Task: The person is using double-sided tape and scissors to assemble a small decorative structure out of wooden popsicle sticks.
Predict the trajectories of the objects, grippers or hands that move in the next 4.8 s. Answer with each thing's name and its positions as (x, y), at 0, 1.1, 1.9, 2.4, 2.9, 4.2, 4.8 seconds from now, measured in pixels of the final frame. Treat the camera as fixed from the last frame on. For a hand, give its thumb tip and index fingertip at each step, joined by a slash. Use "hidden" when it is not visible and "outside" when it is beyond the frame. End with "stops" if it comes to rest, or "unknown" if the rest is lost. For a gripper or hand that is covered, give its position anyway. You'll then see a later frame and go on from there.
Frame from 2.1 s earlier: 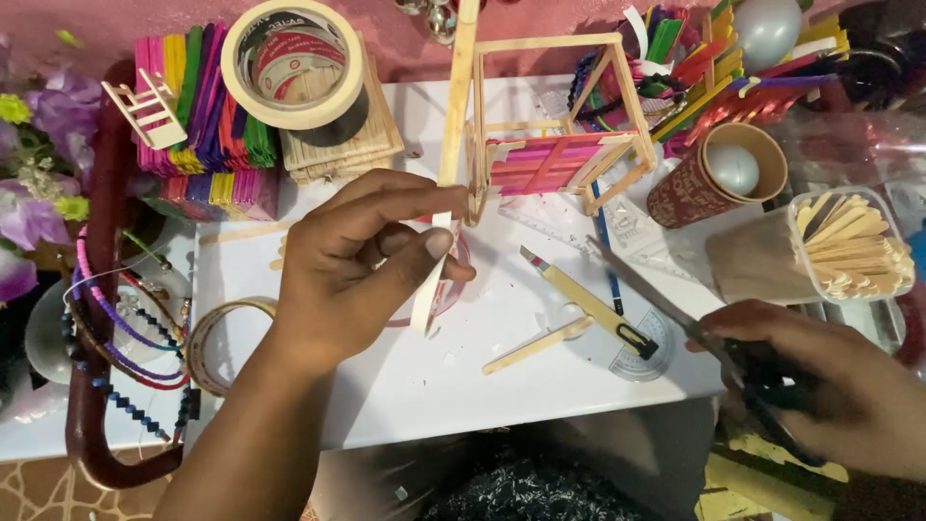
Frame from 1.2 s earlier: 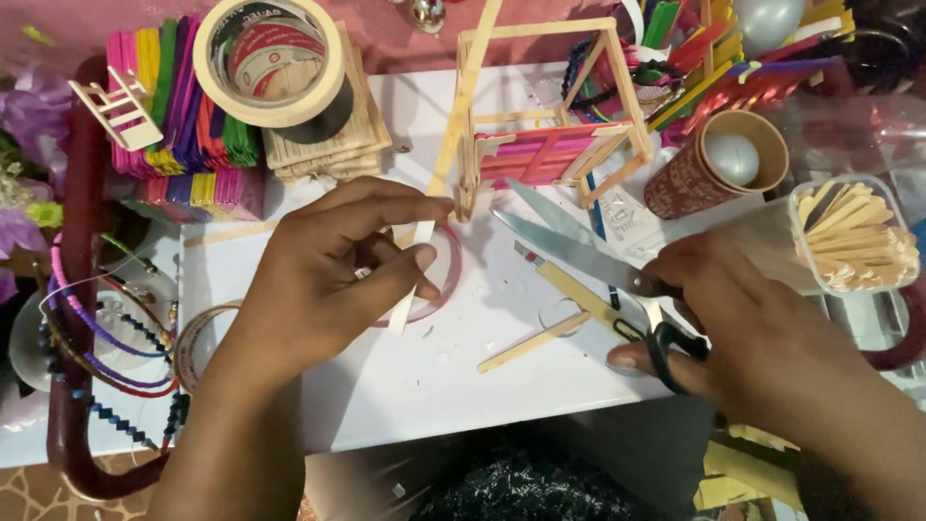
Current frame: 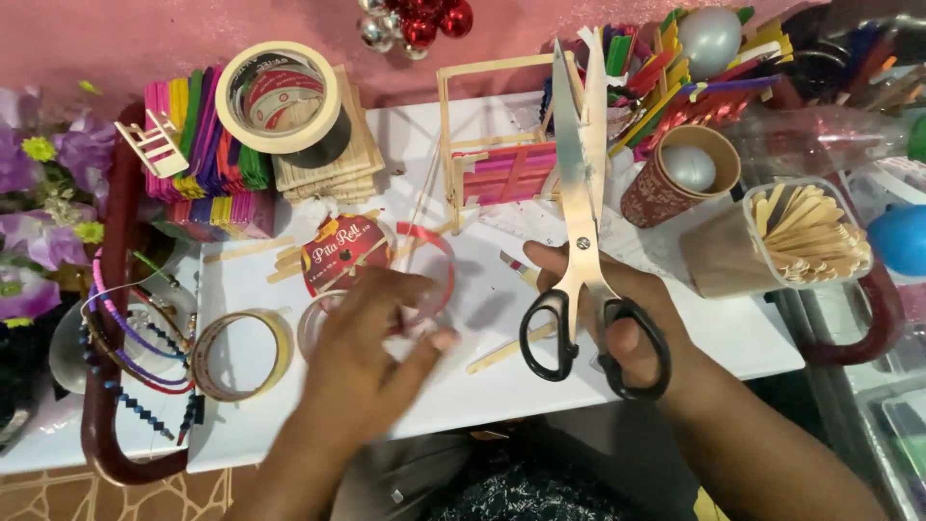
black-handled scissors: (583, 246) (536, 232) (540, 216) (548, 235) (548, 242) (543, 242) (546, 233)
left hand: (447, 334)/(430, 298) (514, 283)/(530, 309) (521, 256)/(513, 300) (511, 262)/(483, 309) (529, 284)/(517, 323) (528, 284)/(528, 322) (526, 282)/(505, 314)
right hand: (626, 332)/(538, 254) (556, 293)/(551, 317) (541, 276)/(538, 299) (570, 278)/(597, 322) (566, 293)/(581, 338) (555, 292)/(551, 321) (550, 291)/(554, 314)

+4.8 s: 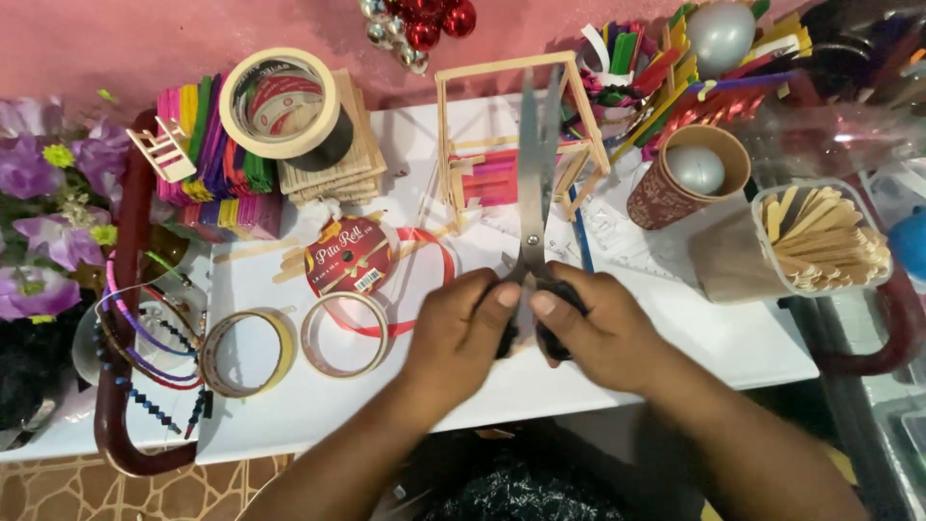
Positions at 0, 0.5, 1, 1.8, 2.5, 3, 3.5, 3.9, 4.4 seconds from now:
black-handled scissors: (532, 242) (536, 260) (536, 215) (533, 296) (538, 288) (525, 281) (540, 311) (529, 324) (524, 320)
long strip of joined wooden sticks: (421, 203) (421, 203) (421, 203) (421, 203) (421, 203) (421, 203) (421, 203) (390, 179) (296, 189)
left hand: (511, 292)/(493, 322) (500, 299)/(459, 332) (513, 268)/(502, 303) (473, 305)/(503, 275) (534, 343)/(531, 327) (521, 336)/(522, 307) (395, 316)/(383, 289) (351, 307)/(373, 292) (323, 339)/(327, 322)
right hand: (536, 300)/(543, 322) (560, 310)/(582, 338) (546, 273)/(554, 299) (575, 344)/(587, 335) (569, 332)/(586, 341) (583, 395)/(524, 320) (565, 387)/(512, 338) (547, 400)/(511, 358) (567, 397)/(500, 339)

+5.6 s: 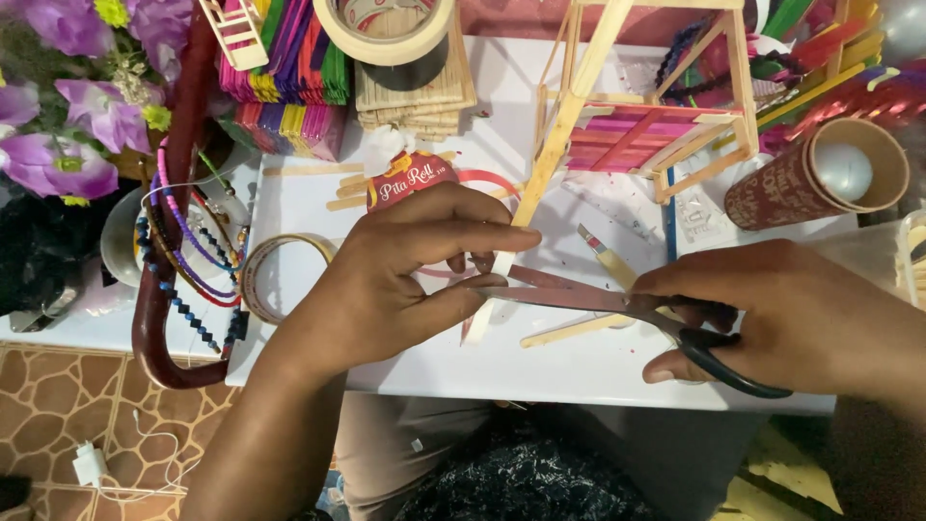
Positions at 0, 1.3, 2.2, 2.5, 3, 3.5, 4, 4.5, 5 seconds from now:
black-handled scissors: (634, 304) (629, 306) (609, 308) (607, 309) (612, 316) (657, 283) (723, 274) (772, 277) (826, 293)
long strip of joined wooden sticks: (572, 109) (580, 119) (618, 124) (625, 128) (584, 120) (262, 38) (391, 26) (442, 19) (455, 12)
thin white double-sided tape roll: (476, 311) (480, 337) (507, 323) (511, 339) (498, 343) (378, 239) (415, 239) stops
left hand: (484, 281)/(531, 241) (485, 302)/(526, 245) (532, 313)/(566, 254) (540, 313)/(575, 256) (515, 319)/(559, 236) (360, 203)/(306, 105) (429, 206)/(422, 125) (420, 195)/(448, 150) (417, 182)/(452, 155)
right hand: (659, 385)/(640, 310) (664, 383)/(640, 297) (633, 393)/(612, 306) (629, 392)/(612, 307) (640, 417)/(611, 304) (654, 294)/(676, 245) (712, 366)/(662, 315) (784, 375)/(683, 330) (908, 379)/(690, 356)

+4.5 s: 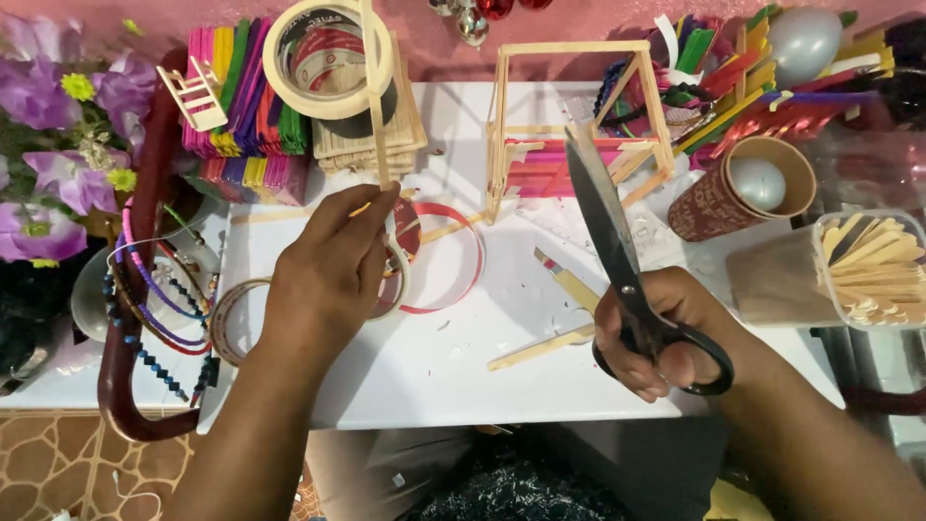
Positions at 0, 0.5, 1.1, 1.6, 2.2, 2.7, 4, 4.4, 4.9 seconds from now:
black-handled scissors: (628, 291) (653, 302) (644, 284) (578, 309) (560, 299) (542, 289) (540, 250) stops
long strip of joined wooden sticks: (373, 80) (382, 74) (381, 68) (384, 97) (354, 185) (368, 231) (485, 294) (426, 238) (434, 243)
thin white double-sided tape roll: (376, 278) (370, 274) (374, 272) (365, 256) (318, 286) (414, 323) stops
yellow utility knife: (582, 292) (582, 292) (582, 292) (582, 292) (582, 292) (582, 292) (582, 292) (603, 285) (678, 285)
left hand: (371, 234)/(391, 192) (365, 222)/(395, 197) (351, 228)/(386, 192) (353, 233)/(372, 227) (304, 286)/(304, 279) (312, 223)/(294, 201) (488, 304)/(480, 287) (426, 195)/(422, 186) (430, 175)/(438, 186)
right hand: (682, 375)/(607, 341) (772, 369)/(612, 365) (668, 376)/(611, 336) (587, 351)/(601, 307) (563, 353)/(582, 294) (546, 334)/(548, 276) (642, 309)/(656, 317) (634, 339)/(631, 301) (749, 334)/(743, 297)

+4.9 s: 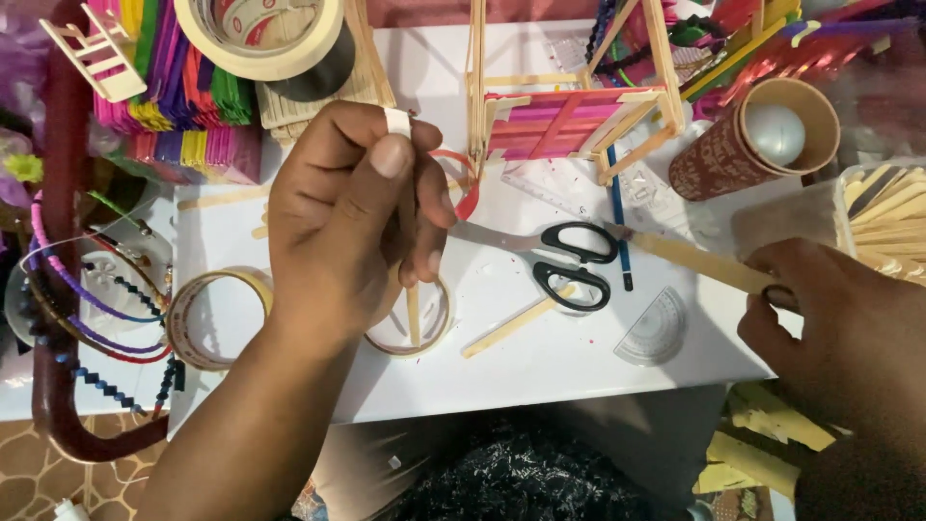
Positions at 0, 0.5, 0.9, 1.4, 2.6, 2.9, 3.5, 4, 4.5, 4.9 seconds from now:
long strip of joined wooden sticks: (407, 232) (425, 240) (432, 248) (491, 268) (499, 258) (503, 260) (501, 262) (511, 265) (518, 267) (518, 268)
yellow utility knife: (702, 263) hidden hidden (699, 105) (597, 155) (596, 156) (587, 162) (587, 177) (589, 177) (590, 188)
left hand: (394, 146)/(407, 158) (425, 154)/(432, 147) (445, 162)/(458, 149) (512, 214)/(536, 161) (522, 214)/(539, 156) (524, 217)/(542, 161) (526, 217)/(545, 162) (534, 226)/(550, 166) (545, 228)/(559, 167) (545, 232)/(558, 169)
right hand: (764, 300)/(757, 260) (716, 252)/(669, 250) (667, 200)/(607, 187) (658, 236)/(638, 224) (597, 247)/(578, 171) (601, 238)/(575, 171) (595, 233)/(573, 167) (599, 237)/(573, 171) (610, 233)/(577, 174) (609, 241)/(580, 182)

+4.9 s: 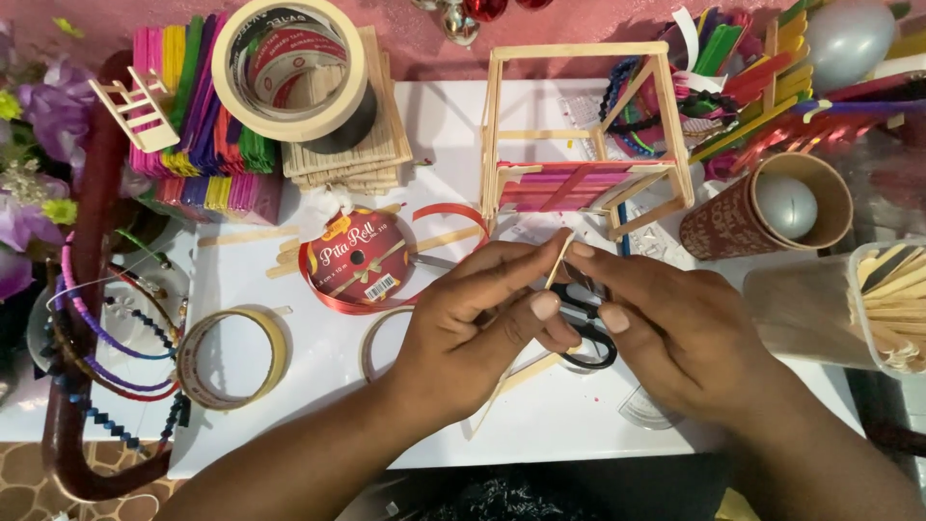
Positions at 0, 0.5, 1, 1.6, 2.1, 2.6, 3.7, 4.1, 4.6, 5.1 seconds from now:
long strip of joined wooden sticks: (519, 340) (522, 341) (523, 348) (531, 354) (536, 350) (537, 349) (484, 167) (509, 172) (523, 184) (526, 179)
yellow utility knife: (590, 287) (591, 288) (639, 284) (609, 292) (614, 295) (625, 294) (598, 404) stops
left hand: (548, 306)/(563, 244) (556, 310)/(562, 241) (550, 308)/(572, 249) (559, 319)/(568, 248) (563, 321)/(568, 251) (562, 317)/(571, 259) (626, 195)/(656, 162) (626, 187)/(620, 183) (637, 184)/(645, 183) (647, 182)/(654, 175)
right hand: (612, 315)/(585, 254) (609, 312)/(582, 255) (658, 304)/(613, 246) (618, 317)/(600, 250) (624, 322)/(597, 251) (632, 311)/(596, 254) (737, 253)/(728, 245) (688, 213)/(707, 143) (687, 210)/(698, 153) (687, 210)/(694, 155)

